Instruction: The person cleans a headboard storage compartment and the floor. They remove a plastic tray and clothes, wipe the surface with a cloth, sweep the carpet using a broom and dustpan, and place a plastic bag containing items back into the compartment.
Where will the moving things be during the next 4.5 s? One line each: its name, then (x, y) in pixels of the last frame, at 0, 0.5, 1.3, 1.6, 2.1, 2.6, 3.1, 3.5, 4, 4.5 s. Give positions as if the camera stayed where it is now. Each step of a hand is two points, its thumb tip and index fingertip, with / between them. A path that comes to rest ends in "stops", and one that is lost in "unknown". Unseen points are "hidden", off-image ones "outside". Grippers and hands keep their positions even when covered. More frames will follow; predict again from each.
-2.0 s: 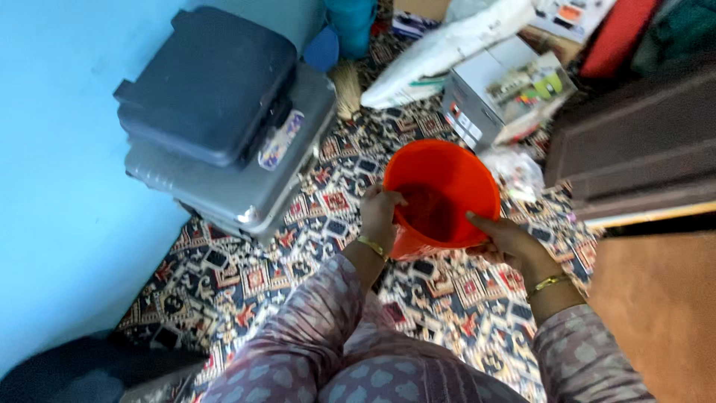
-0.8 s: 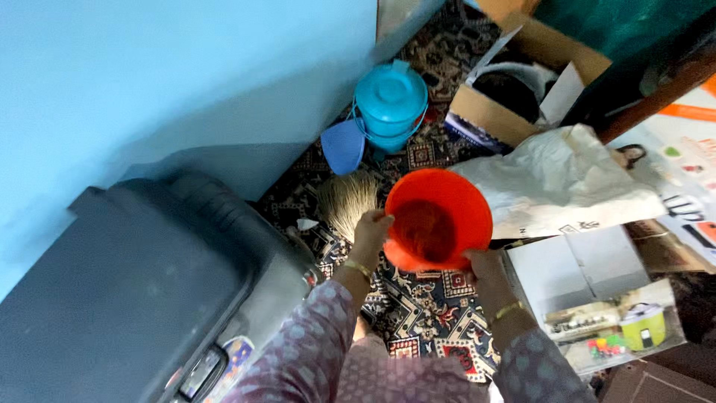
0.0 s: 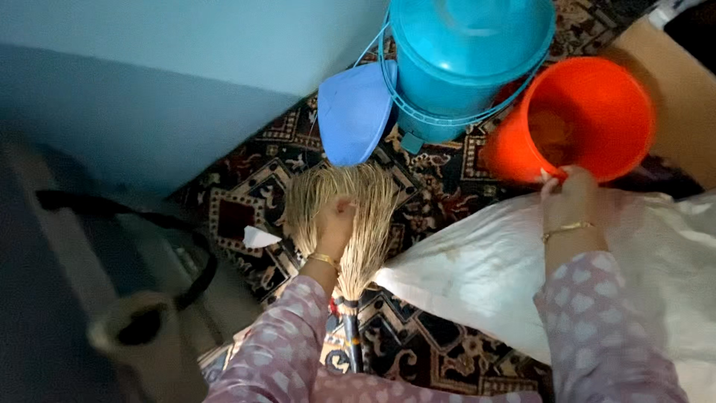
orange plastic bin: (576, 123) (482, 90) (482, 90) (482, 90) (482, 90) (482, 90) (482, 90) (482, 90) hidden hidden
blue plastic dustpan: (355, 112) (355, 112) (359, 86) (364, 87) (368, 91) hidden hidden hidden hidden hidden
straw hand broom: (350, 246) (350, 246) (371, 199) (374, 197) (389, 208) (480, 271) outside hidden hidden hidden
left hand: (350, 206)/(348, 199) (355, 152)/(351, 145) (363, 132)/(363, 132) (374, 138)/(368, 139) (360, 127)/(357, 131) (324, 157)/(316, 167) outside/(31, 391) outside outside outside
right hand: (562, 169)/(558, 167) (529, 139)/(520, 147) (350, 233)/(369, 235) (353, 231)/(367, 232) (383, 243)/(388, 236) (489, 301)/(495, 297) outside/(689, 398) unknown

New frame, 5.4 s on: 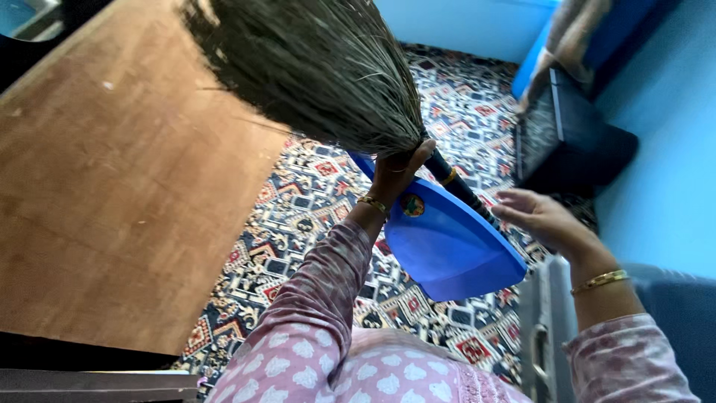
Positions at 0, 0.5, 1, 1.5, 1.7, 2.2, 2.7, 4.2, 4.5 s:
blue plastic dustpan: (447, 244) (402, 156) (396, 89) (389, 57) (398, 38) (397, 40) (365, 45) (315, 109) (319, 111)
straw hand broom: (347, 95) (283, 48) outside outside outside outside outside (274, 80) (299, 82)
left hand: (433, 145)/(429, 144) (364, 65)/(364, 68) (362, 26)/(361, 39) (341, 10)/(351, 30) (359, 15)/(355, 17) (350, 49)/(347, 53) (338, 62)/(334, 63) (336, 119)/(329, 124) (336, 121)/(330, 126)
right hand: (496, 210)/(497, 197) (436, 122)/(443, 115) (423, 72)/(423, 89) (403, 42)/(407, 38) (412, 26)/(416, 23) outside outside (310, 71)/(308, 69) (329, 54)/(328, 54)

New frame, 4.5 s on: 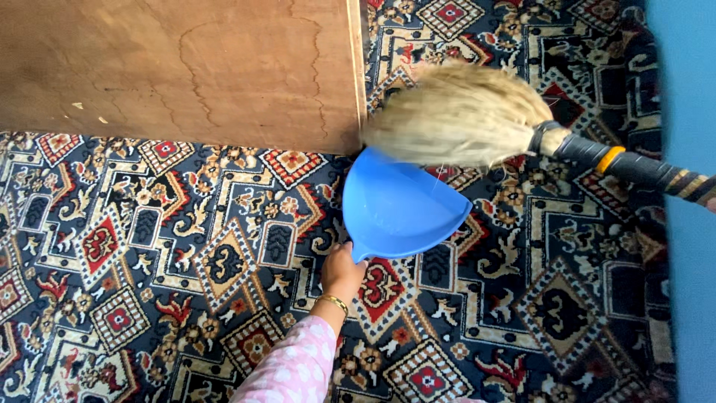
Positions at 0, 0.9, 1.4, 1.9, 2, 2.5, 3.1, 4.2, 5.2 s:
blue plastic dustpan: (399, 207) (386, 203) (361, 217) (349, 235) (348, 236) (346, 215) (264, 256) (120, 176) outside
straw hand broom: (498, 125) (535, 100) (457, 163) (407, 208) (408, 212) (428, 175) (307, 234) outside outside
left hand: (365, 261)/(351, 246) (349, 259)/(341, 247) (323, 266)/(320, 254) (318, 273)/(310, 261) (317, 272)/(309, 259) (305, 263)/(300, 254) (229, 286)/(222, 278) (77, 262)/(69, 250) outside
right hand: (650, 188)/(665, 181) (631, 209)/(645, 210) (643, 269)/(656, 250) (545, 320)/(561, 301) (575, 329)/(590, 307) (517, 309)/(535, 297) (444, 334)/(457, 322) (244, 255)/(274, 250) outside

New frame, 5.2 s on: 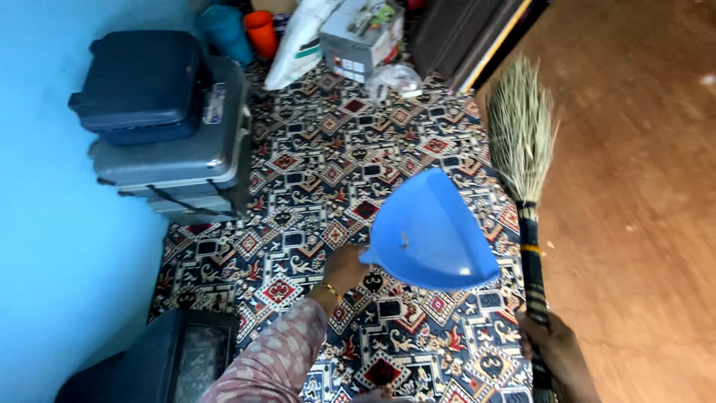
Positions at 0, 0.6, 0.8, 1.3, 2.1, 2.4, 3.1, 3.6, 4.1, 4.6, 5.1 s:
blue plastic dustpan: (431, 235) (347, 135) (319, 107) (273, 60) (244, 41) (219, 43) (174, 70) (185, 78) (173, 93) (166, 67) (164, 69)
straw hand broom: (524, 162) (356, 17) outside outside outside outside (182, 21) (189, 33) (167, 40) stops
teal pedal bin lid: (218, 18) (218, 18) (218, 18) (218, 18) (218, 18) (218, 18) (218, 18) (218, 18) (179, 19) (164, 0) (187, 46)
left hand: (371, 266)/(370, 256) (314, 158)/(307, 153) (289, 125)/(282, 121) (240, 60)/(235, 63) (232, 29)/(230, 36) (215, 25)/(210, 30) (182, 44)/(178, 52) (183, 52)/(178, 59) (179, 59)/(173, 65) (181, 38)/(172, 38) (179, 34)/(167, 36)
right hand: (519, 317)/(522, 329) (407, 145)/(412, 150) (379, 105)/(385, 110) (328, 30)/(333, 37) (273, 6)/(282, 11) (262, 17)/(270, 22) (227, 29)/(222, 29) (220, 45)/(219, 43) (196, 27)/(197, 30) outside outside/(183, 2)

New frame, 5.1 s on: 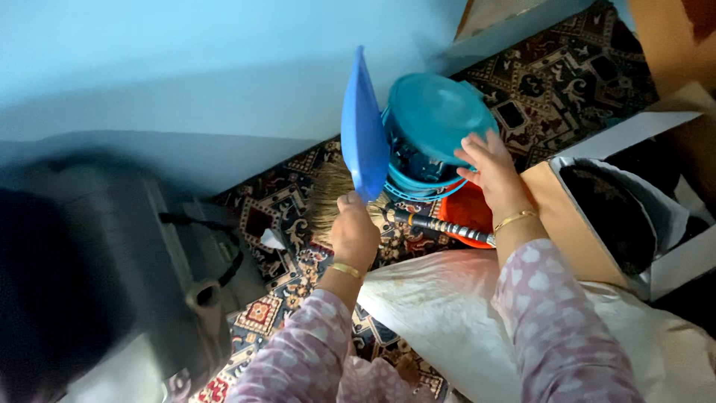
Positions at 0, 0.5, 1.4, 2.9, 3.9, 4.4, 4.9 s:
blue plastic dustpan: (364, 129) (355, 165) (394, 188) stops
teal pedal bin lid: (442, 118) (414, 194) stops
left hand: (364, 220)/(349, 194) (365, 238)/(360, 223) (439, 274)/(434, 270) outside outside outside outside
right hand: (469, 141)/(485, 130) (460, 235)/(450, 232) (505, 310)/(494, 305) outside outside outside outside

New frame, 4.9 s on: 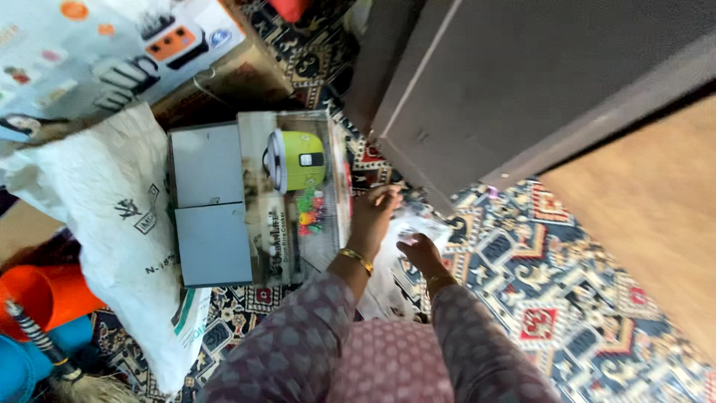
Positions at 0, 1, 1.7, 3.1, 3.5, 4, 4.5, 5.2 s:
translucent plastic bag with small items: (401, 260) (657, 202) hidden outside outside outside outside hidden
left hand: (393, 190)/(397, 187) (532, 206)/(602, 84) outside outside unknown
right hand: (396, 242)/(407, 237) outside unknown

